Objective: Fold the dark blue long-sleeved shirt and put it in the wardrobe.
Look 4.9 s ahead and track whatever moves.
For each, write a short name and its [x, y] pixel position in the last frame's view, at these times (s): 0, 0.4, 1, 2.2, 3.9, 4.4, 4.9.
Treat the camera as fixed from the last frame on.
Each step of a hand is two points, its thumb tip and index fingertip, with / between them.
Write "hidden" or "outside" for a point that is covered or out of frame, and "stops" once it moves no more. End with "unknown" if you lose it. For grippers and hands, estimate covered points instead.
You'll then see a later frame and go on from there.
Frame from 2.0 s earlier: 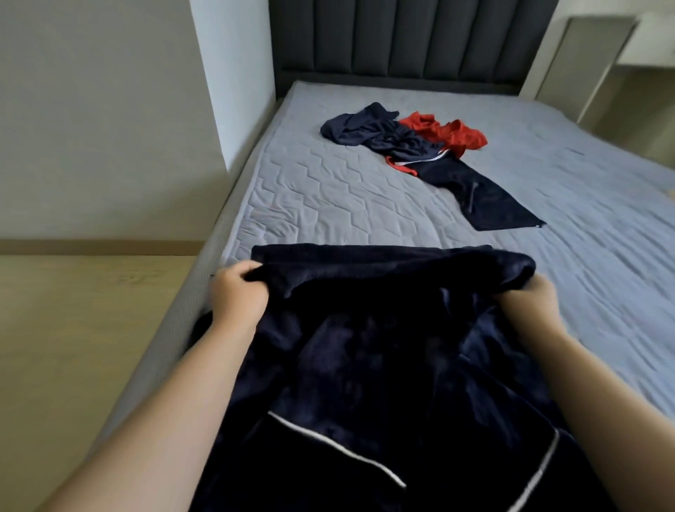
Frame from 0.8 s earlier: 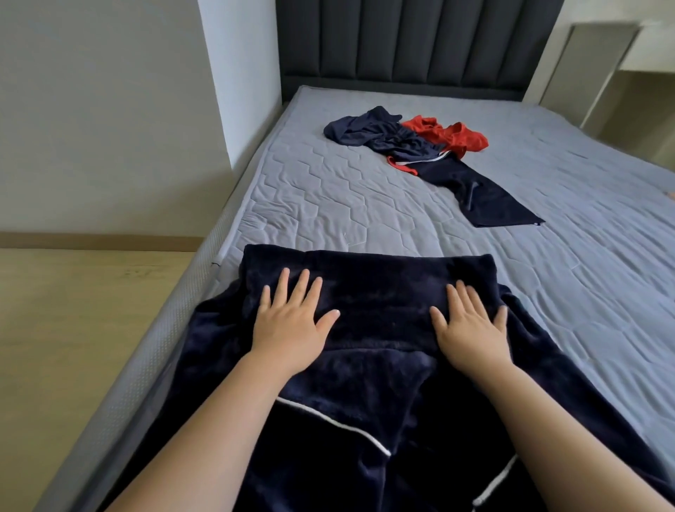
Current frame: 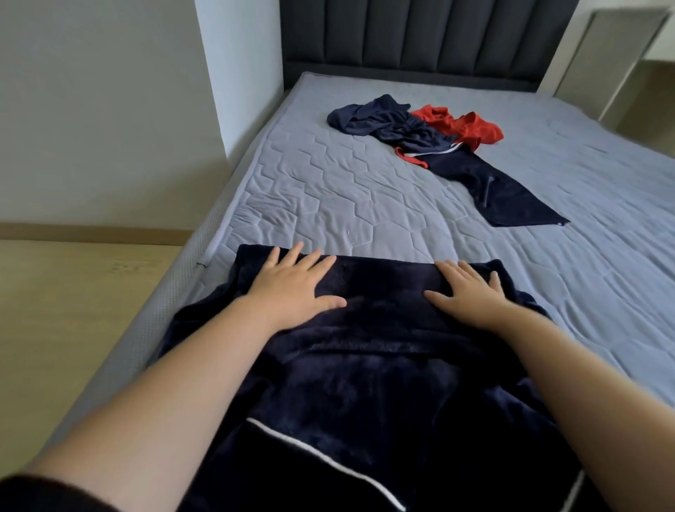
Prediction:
dark blue velvet long-sleeved shirt: [374, 380] [387, 390] [425, 404] [403, 430] [431, 476] [355, 436] [501, 461]
left hand: [347, 298]/[333, 251] [274, 295]/[285, 277] [253, 273]/[276, 254] [324, 353]/[304, 306] [207, 334]/[216, 361] [193, 271]/[196, 290] [483, 323]/[495, 336]
right hand: [423, 291]/[434, 259] [478, 311]/[465, 291] [596, 312]/[593, 287] [577, 392]/[579, 369] unknown

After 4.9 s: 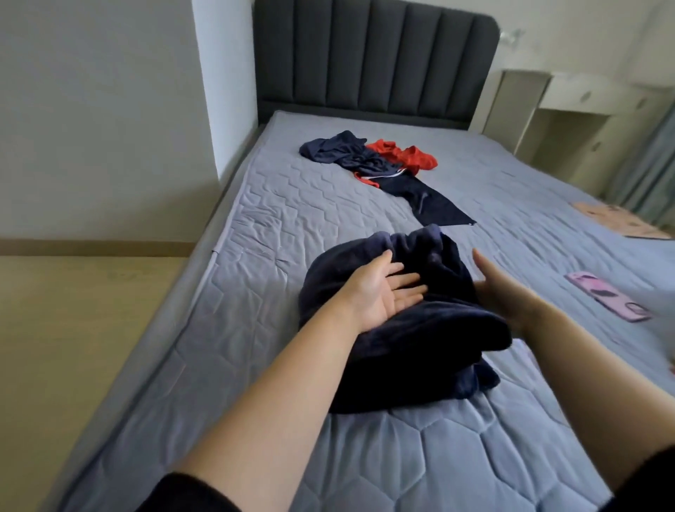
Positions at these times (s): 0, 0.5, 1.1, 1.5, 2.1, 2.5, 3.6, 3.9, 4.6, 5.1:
dark blue velvet long-sleeved shirt: [406, 327] [409, 323] [404, 335] [402, 335] [382, 303] [390, 243] outside outside outside outside
left hand: [391, 254]/[404, 269] [401, 281]/[391, 253] [398, 302]/[389, 270] [402, 305]/[389, 270] [364, 241]/[355, 217] [376, 186]/[370, 163] outside outside outside outside
right hand: [463, 250]/[421, 288] [462, 318]/[466, 322] [466, 294]/[476, 296] [442, 302]/[463, 321] [412, 235]/[419, 256] [407, 175]/[411, 193] outside outside outside outside

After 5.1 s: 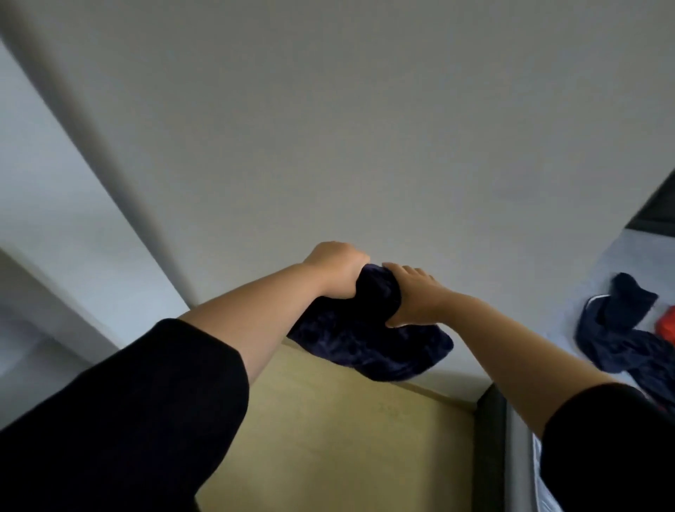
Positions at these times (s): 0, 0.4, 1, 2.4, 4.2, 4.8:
dark blue velvet long-sleeved shirt: [367, 333] [317, 270] [169, 282] outside outside outside
left hand: [354, 280]/[352, 275] [285, 229]/[287, 217] [117, 254]/[98, 246] outside outside outside
right hand: [385, 325]/[382, 265] [318, 236]/[318, 232] [163, 265]/[166, 259] outside outside outside

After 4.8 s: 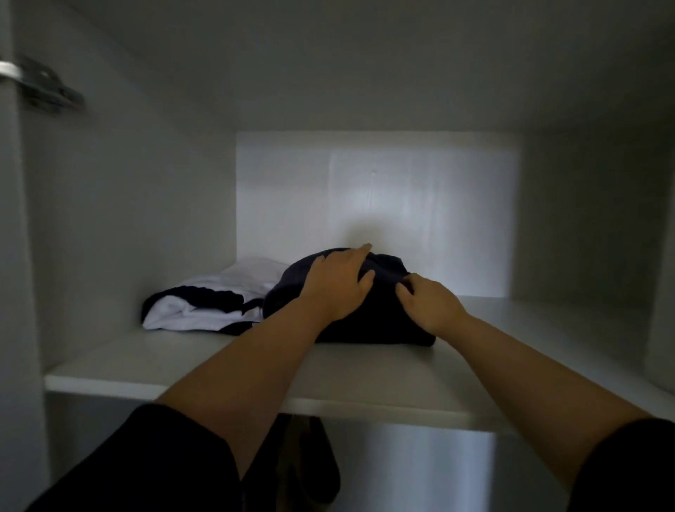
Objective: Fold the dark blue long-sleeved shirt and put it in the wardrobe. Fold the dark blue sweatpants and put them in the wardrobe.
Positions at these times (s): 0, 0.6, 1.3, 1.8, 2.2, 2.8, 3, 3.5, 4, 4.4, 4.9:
dark blue velvet long-sleeved shirt: [364, 306] [369, 329] [369, 329] hidden hidden hidden hidden hidden hidden hidden hidden
left hand: [371, 270]/[369, 246] [597, 355]/[594, 276] unknown
right hand: [397, 283]/[401, 287] [654, 379]/[657, 328] unknown

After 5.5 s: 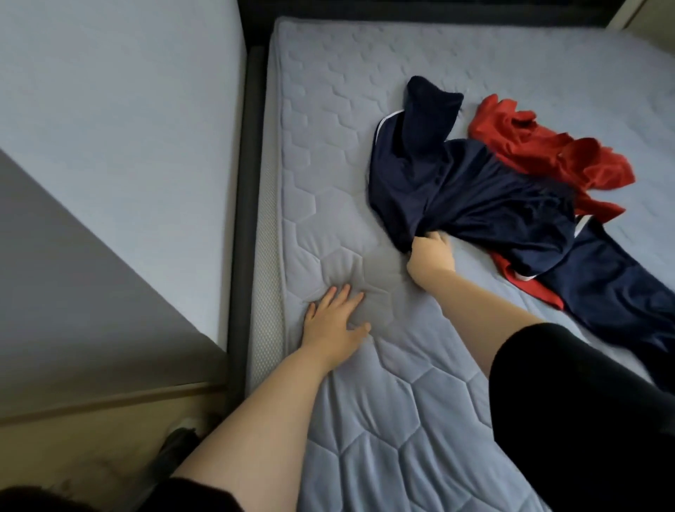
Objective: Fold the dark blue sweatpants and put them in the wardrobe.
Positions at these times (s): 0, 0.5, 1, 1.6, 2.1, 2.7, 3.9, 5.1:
dark blue sweatpants with white stripes: [501, 211] [473, 301] [446, 291] [423, 355] [407, 370] [401, 382] [397, 377] hidden
left hand: [365, 319]/[359, 286] [351, 310]/[343, 274] [301, 341]/[290, 301] [350, 398]/[366, 352] [337, 326]/[347, 334] [355, 346]/[384, 298] [361, 300]/[348, 299] unknown
right hand: [415, 251]/[413, 247] [381, 378]/[381, 383] [454, 347]/[439, 325] [430, 336]/[439, 309] [399, 404]/[392, 369] [383, 408]/[381, 356] [429, 336]/[454, 329] unknown

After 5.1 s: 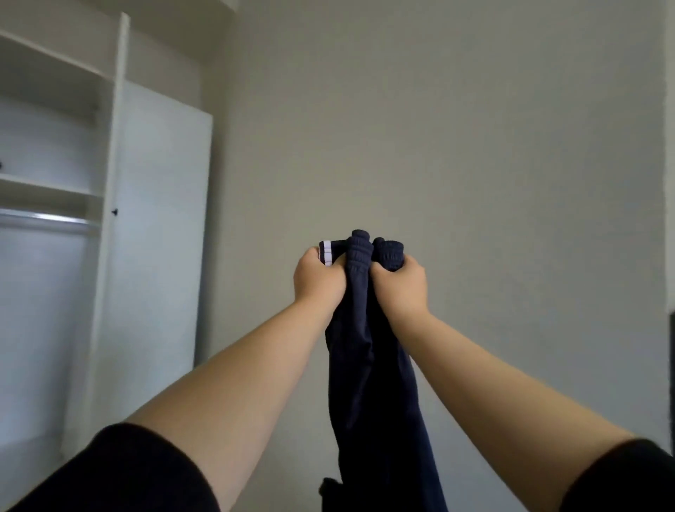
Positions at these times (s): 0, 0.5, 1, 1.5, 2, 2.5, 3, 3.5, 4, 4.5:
dark blue sweatpants with white stripes: [374, 380] [293, 390] [273, 421] [304, 459] [338, 473] [357, 482] [389, 492] [406, 504] [396, 487] [390, 468]
left hand: [343, 251]/[343, 249] [246, 270]/[241, 268] [240, 285]/[223, 297] [254, 338]/[254, 331] [349, 330]/[361, 332] [369, 355]/[367, 360] [392, 387]/[388, 359] [384, 418]/[381, 402] [369, 357]/[370, 348] [382, 324]/[390, 319]
right hand: [370, 261]/[375, 267] [358, 280]/[369, 276] [366, 318]/[362, 310] [362, 348]/[362, 344] [363, 368]/[348, 353] [378, 367]/[367, 357] [408, 362]/[404, 354] [417, 361]/[415, 364] [428, 354]/[430, 335] [428, 354]/[425, 346]

